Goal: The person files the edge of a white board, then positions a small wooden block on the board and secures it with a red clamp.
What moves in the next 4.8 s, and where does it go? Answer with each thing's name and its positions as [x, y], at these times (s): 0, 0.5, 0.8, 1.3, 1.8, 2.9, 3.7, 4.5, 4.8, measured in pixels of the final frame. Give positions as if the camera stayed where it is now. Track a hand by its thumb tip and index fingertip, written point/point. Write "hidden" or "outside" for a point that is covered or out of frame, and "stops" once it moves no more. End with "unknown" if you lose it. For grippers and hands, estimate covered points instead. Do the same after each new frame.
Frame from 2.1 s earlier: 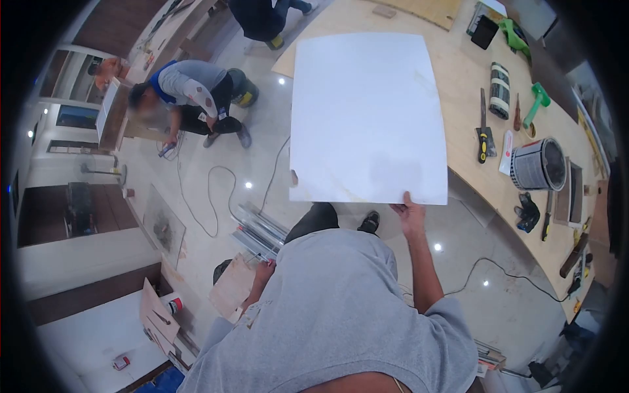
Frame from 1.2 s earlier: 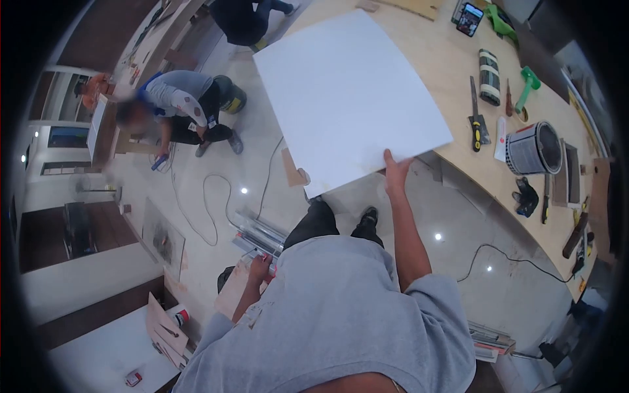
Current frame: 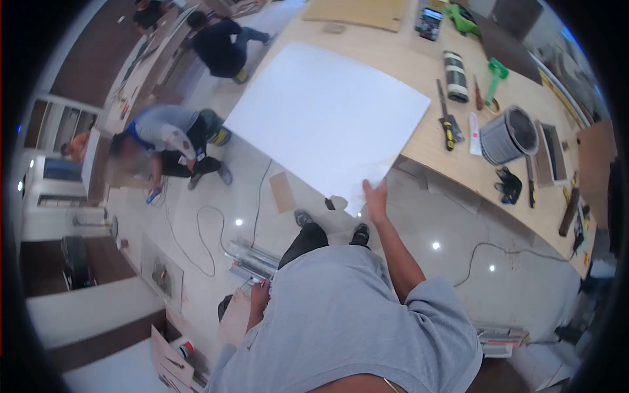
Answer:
large white board: [328, 118] [319, 104] [319, 99] [323, 100] [335, 108] [319, 100] [320, 92] [312, 89] [312, 89]
red C-clamp: [265, 284] [268, 292] [267, 295] [254, 263] [231, 194] [247, 138] [248, 134] [219, 186] [219, 174]
left hand: [268, 278]/[268, 288] [269, 286]/[269, 292] [269, 291]/[267, 296] [248, 251]/[249, 259] [228, 180]/[231, 184] [244, 121]/[243, 129] [245, 116]/[245, 123] [222, 173]/[220, 176] [213, 165]/[214, 168]
right hand: [365, 180]/[375, 174] [371, 156]/[371, 156] [370, 148]/[370, 148] [376, 151]/[378, 150] [387, 157]/[388, 160] [382, 145]/[381, 153] [378, 140]/[379, 151] [338, 45]/[344, 45] [337, 36]/[339, 23]

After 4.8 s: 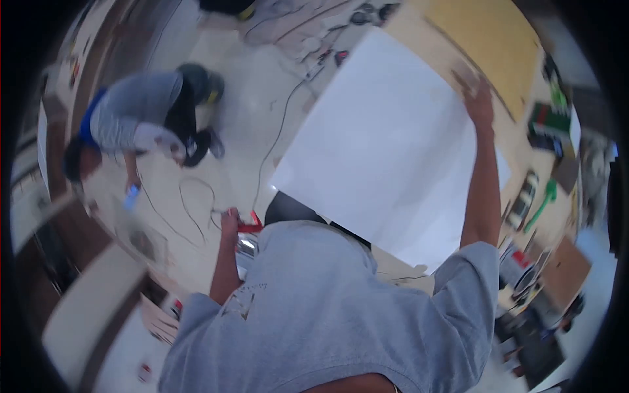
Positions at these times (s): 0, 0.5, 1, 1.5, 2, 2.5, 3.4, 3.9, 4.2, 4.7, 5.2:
red C-clamp: [247, 224] [231, 183] [271, 149] [293, 149] [287, 150] [275, 167] [267, 178] [264, 167] [259, 176] [259, 176] [259, 170]
small wooden block: [465, 75] [460, 76] [335, 143] [310, 140] [319, 142] [322, 142] [333, 147] [328, 139] [318, 138] [319, 135] [323, 144]
left hand: [234, 207]/[237, 215] [237, 179]/[237, 178] [280, 150]/[280, 149] [303, 147]/[309, 152] [303, 151]/[304, 154] [281, 175]/[283, 173] [283, 185]/[280, 189] [279, 181]/[277, 178] [269, 194]/[274, 183] [271, 195]/[278, 182] [266, 187]/[270, 176]
right hand: [463, 88]/[476, 73] [443, 80]/[468, 76] [333, 157]/[343, 129] [304, 124]/[301, 112] [319, 136]/[321, 108] [307, 146]/[344, 129] [318, 148]/[352, 136] [312, 138]/[347, 126] [309, 152]/[325, 124] [303, 170]/[308, 146] [321, 165]/[335, 127]

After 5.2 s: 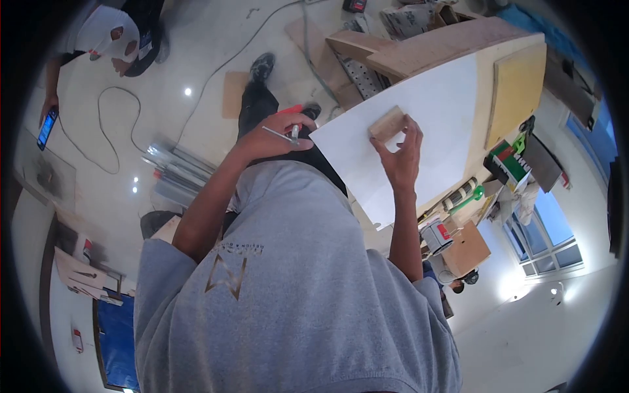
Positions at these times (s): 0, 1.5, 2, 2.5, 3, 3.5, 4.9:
red C-clamp: [296, 119] [393, 108] [389, 107] [392, 120] [409, 125] [396, 116] [376, 113]
small wooden block: [387, 125] [401, 142] [385, 129] [382, 123] stops
left hand: [307, 146]/[310, 131] [389, 112]/[398, 105] [374, 123]/[390, 119] [384, 122]/[396, 113] [388, 124]/[409, 120] [359, 75]/[366, 58] [366, 100]/[371, 96]
right hand: [374, 141]/[407, 116] [406, 174]/[421, 161] [379, 148]/[400, 133] [416, 156]/[436, 142] [421, 152]/[427, 145] [409, 162]/[417, 156] [417, 158]/[418, 156]

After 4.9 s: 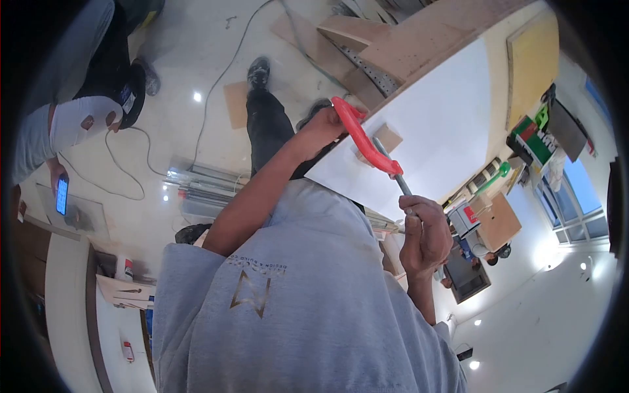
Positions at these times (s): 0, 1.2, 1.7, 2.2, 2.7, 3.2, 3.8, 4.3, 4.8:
red C-clamp: [368, 147] [386, 140] [378, 129] [376, 131] [383, 142] [387, 136] [380, 150] [371, 133] [367, 138]
small wooden block: [383, 140] [383, 140] [383, 140] [373, 147] [373, 149] [373, 149] [373, 149] [373, 149] [371, 138]
left hand: [358, 124]/[365, 114] [358, 115]/[362, 100] [358, 116]/[358, 107] stops
right hand: [409, 210]/[410, 208] [425, 196]/[428, 193] [365, 173]/[406, 135] [357, 165]/[400, 133] [386, 211]/[440, 177] [430, 215]/[426, 211] [420, 225]/[411, 208] [375, 186]/[406, 152] [359, 161]/[399, 128]

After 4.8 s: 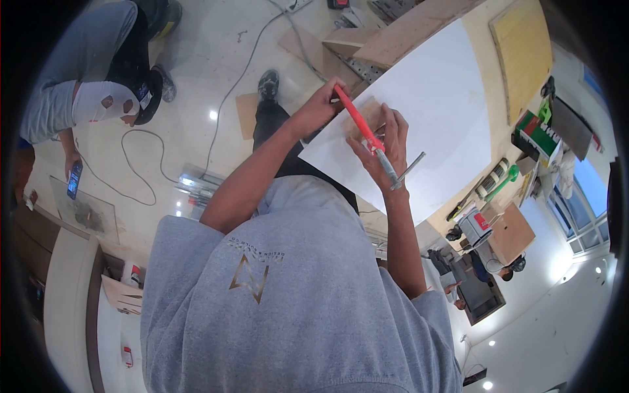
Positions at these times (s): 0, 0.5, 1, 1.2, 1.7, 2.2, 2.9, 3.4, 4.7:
red C-clamp: [361, 123] [366, 114] [366, 112] [365, 113] [365, 111] [366, 112] [367, 113] [366, 111] [365, 118]
right hand: [352, 140]/[386, 104] [353, 147]/[379, 106] [352, 149]/[383, 111] [356, 153]/[385, 112] [352, 144]/[376, 103] [353, 146]/[381, 107] [411, 106]/[396, 78] [384, 90]/[364, 87] [411, 174]/[422, 158]

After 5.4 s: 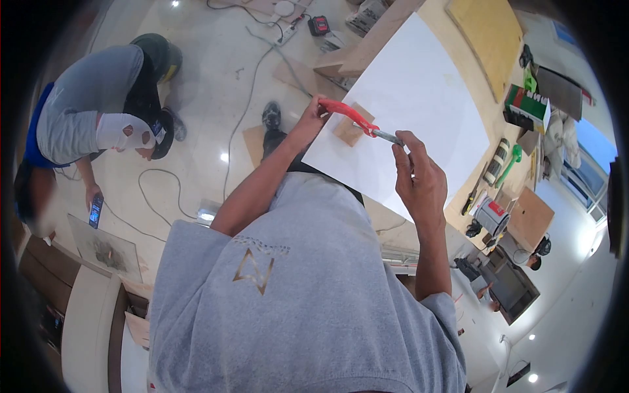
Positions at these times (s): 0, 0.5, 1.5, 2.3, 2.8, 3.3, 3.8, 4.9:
right hand: [397, 149]/[400, 134] [391, 155]/[396, 146] [398, 172]/[387, 153] [411, 138]/[415, 137] [417, 175]/[402, 154] [385, 154]/[387, 144] [408, 154]/[404, 134] [343, 153]/[363, 117]

